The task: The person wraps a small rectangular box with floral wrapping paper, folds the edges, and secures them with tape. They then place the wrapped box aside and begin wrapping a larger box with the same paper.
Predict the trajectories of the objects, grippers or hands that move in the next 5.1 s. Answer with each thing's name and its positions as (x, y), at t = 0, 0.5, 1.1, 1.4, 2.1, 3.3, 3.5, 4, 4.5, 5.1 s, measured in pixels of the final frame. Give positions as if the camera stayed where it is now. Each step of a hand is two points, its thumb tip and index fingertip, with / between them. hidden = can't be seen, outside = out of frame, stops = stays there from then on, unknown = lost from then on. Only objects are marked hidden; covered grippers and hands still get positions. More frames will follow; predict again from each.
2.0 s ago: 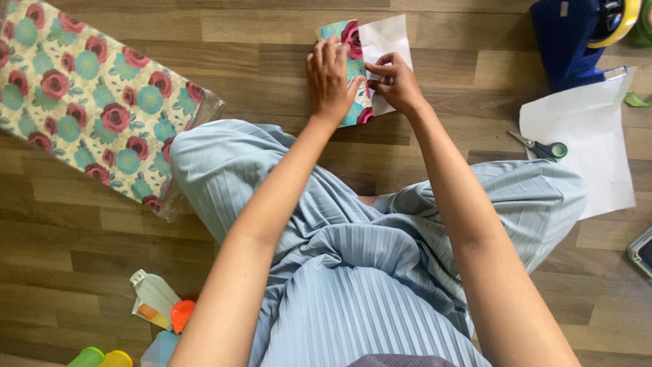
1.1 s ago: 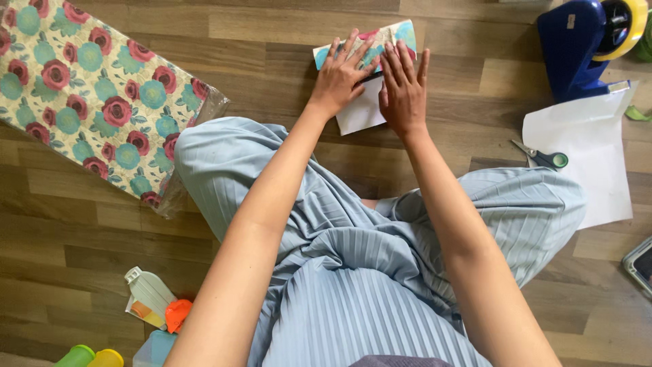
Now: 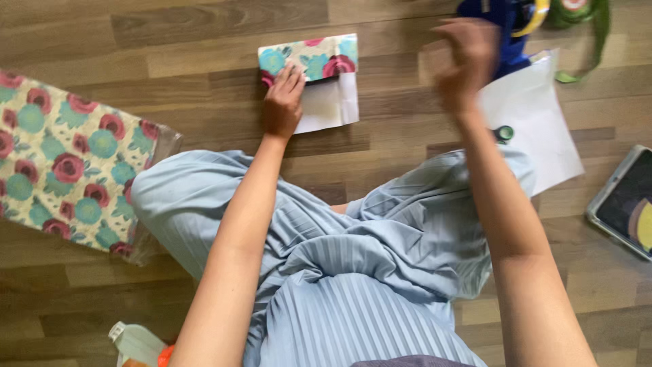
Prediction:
small box in floral wrapping paper: (310, 69) (313, 70) (310, 68) (310, 69) (311, 67) (315, 58) (317, 57) (319, 55) (318, 55) (311, 55)
left hand: (293, 93)/(301, 75) (301, 84)/(306, 75) (299, 84)/(303, 75) (296, 83)/(303, 74) (300, 78)/(303, 74) (303, 79)/(306, 75) (303, 79)/(307, 74) (308, 78)/(308, 80) (306, 80)/(310, 74) (303, 75)/(308, 66)
right hand: (439, 49)/(444, 38) (528, 59)/(506, 60) (510, 56)/(511, 56) (522, 54)/(518, 59) (502, 75)/(504, 72) (323, 73)/(343, 68) (326, 73)/(346, 69) (327, 69)/(346, 68) (326, 66)/(345, 70) (317, 72)/(336, 67)

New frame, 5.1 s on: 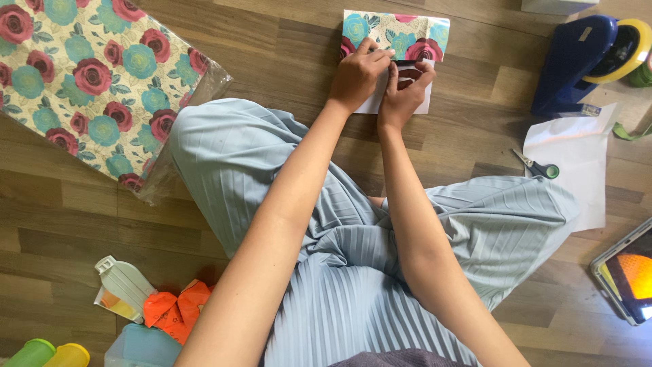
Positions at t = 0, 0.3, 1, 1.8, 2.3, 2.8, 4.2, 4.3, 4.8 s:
small box in floral wrapping paper: (395, 45) (398, 43) (391, 47) (396, 47) (391, 48) (389, 47) (410, 49) (408, 52) (404, 58)
left hand: (381, 63)/(390, 55) (380, 64)/(386, 58) (384, 58)/(391, 44) (386, 58)/(386, 63) (370, 63)/(370, 58) (366, 55)/(367, 48) (399, 89)/(389, 53) (398, 90)/(390, 55) (387, 82)/(398, 67)
right hand: (394, 64)/(415, 65) (398, 72)/(421, 64) (370, 119)/(382, 85) (402, 89)/(402, 79) (410, 57)/(417, 55) (404, 44)/(410, 38) (421, 99)/(435, 81) (477, 101)/(490, 91) (573, 108)/(564, 107)

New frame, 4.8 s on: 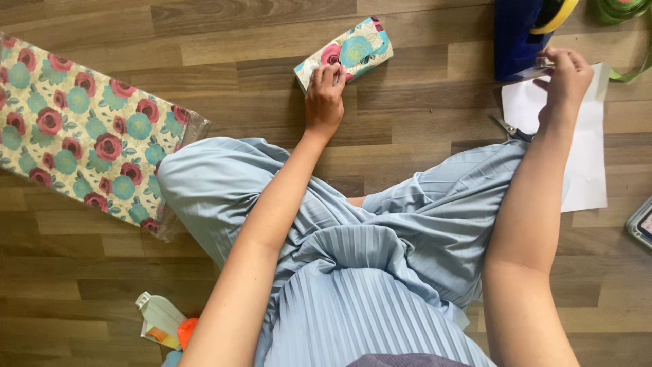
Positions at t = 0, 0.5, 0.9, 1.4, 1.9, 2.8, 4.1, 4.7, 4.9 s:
small box in floral wrapping paper: (345, 56) (341, 53) (342, 58) (344, 57) (349, 53) (351, 50) (356, 64) (367, 82) (379, 153)
left hand: (337, 83)/(343, 67) (333, 82)/(340, 64) (330, 81)/(338, 63) (330, 71)/(341, 65) (334, 72)/(335, 53) (330, 71)/(342, 59) (325, 65)/(311, 41) (348, 95)/(334, 80) (330, 187)/(306, 166)
right hand: (555, 52)/(547, 54) (562, 49)/(562, 50) (551, 76)/(548, 78) (526, 82)/(521, 82) (357, 67)/(377, 45) (361, 58)/(378, 52) (368, 93)/(382, 86) (371, 105)/(387, 78) (384, 165)/(418, 142)

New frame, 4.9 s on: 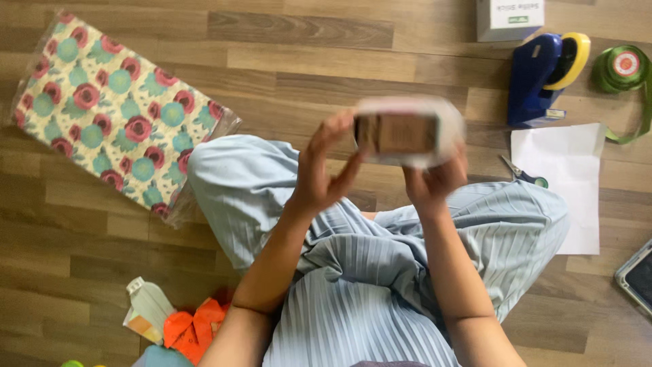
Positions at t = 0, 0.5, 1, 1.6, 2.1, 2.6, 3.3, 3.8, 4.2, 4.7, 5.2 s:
small box in floral wrapping paper: (404, 134) (394, 184) (372, 173) (372, 175) (374, 181) (374, 185) (394, 162) (383, 140) (383, 134) stops
left hand: (359, 155)/(347, 127) (361, 204)/(366, 173) (367, 140)/(370, 146) (373, 140)/(365, 152) (374, 143)/(367, 135) (373, 147)/(374, 150) (358, 152)/(366, 128) (375, 153)/(374, 134) (376, 145)/(364, 117) (366, 137)/(369, 124) (369, 144)/(372, 133)
right hand: (405, 152)/(436, 133) (403, 209)/(428, 176) (384, 145)/(388, 144) (388, 142)/(386, 147) (388, 147)/(392, 137) (389, 148)/(386, 146) (399, 141)/(396, 144) (401, 152)/(395, 123) (386, 147)/(393, 127) (386, 145)/(402, 129) (390, 146)/(388, 135)

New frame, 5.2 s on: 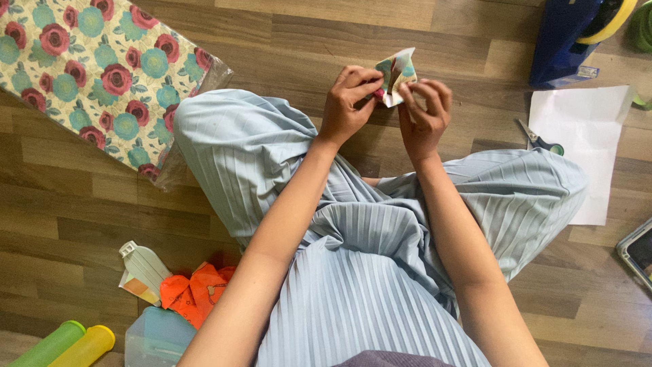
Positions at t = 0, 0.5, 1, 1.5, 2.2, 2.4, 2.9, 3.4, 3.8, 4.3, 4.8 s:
small box in floral wrapping paper: (394, 82) (391, 87) (391, 85) (390, 87) (396, 92) (396, 93) (396, 92) (389, 92) (386, 94) (385, 99) (393, 101)
left hand: (376, 95)/(381, 82) (377, 100)/(379, 95) (380, 97)/(380, 92) (376, 98)/(379, 89) (378, 100)/(381, 102) (381, 101)/(383, 101) (383, 100)/(383, 95) (383, 95)/(386, 88) (387, 97)/(379, 75) (389, 91)/(387, 87) (397, 93)/(390, 81)
right hand: (401, 98)/(401, 84) (400, 104)/(398, 94) (399, 98)/(405, 87) (399, 102)/(407, 93) (402, 105)/(402, 94) (401, 102)/(401, 93) (401, 103)/(404, 95) (398, 98)/(402, 89) (401, 88)/(402, 83) (396, 91)/(399, 87) (406, 102)/(411, 104)

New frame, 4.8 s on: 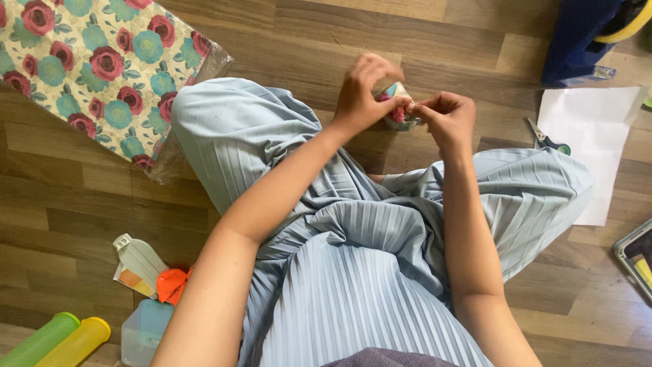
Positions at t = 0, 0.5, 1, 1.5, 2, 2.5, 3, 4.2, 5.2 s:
small box in floral wrapping paper: (398, 106) (387, 79) (380, 65) (405, 59) (400, 53) (399, 57) (403, 57) stops
left hand: (404, 99)/(396, 86) (390, 112)/(394, 79) (370, 65)/(379, 51) (387, 74)/(399, 70) (387, 70)/(394, 68) (388, 73)/(389, 72) (390, 75)/(394, 70) (391, 75)/(401, 57) (390, 73)/(400, 59)
right hand: (411, 107)/(416, 110) (396, 92)/(393, 92) (604, 69)/(620, 58) (615, 56)/(603, 63) (614, 71)/(610, 73) (586, 88)/(583, 90) (425, 92)/(438, 72) (404, 74)/(436, 51) (402, 69)/(440, 47)

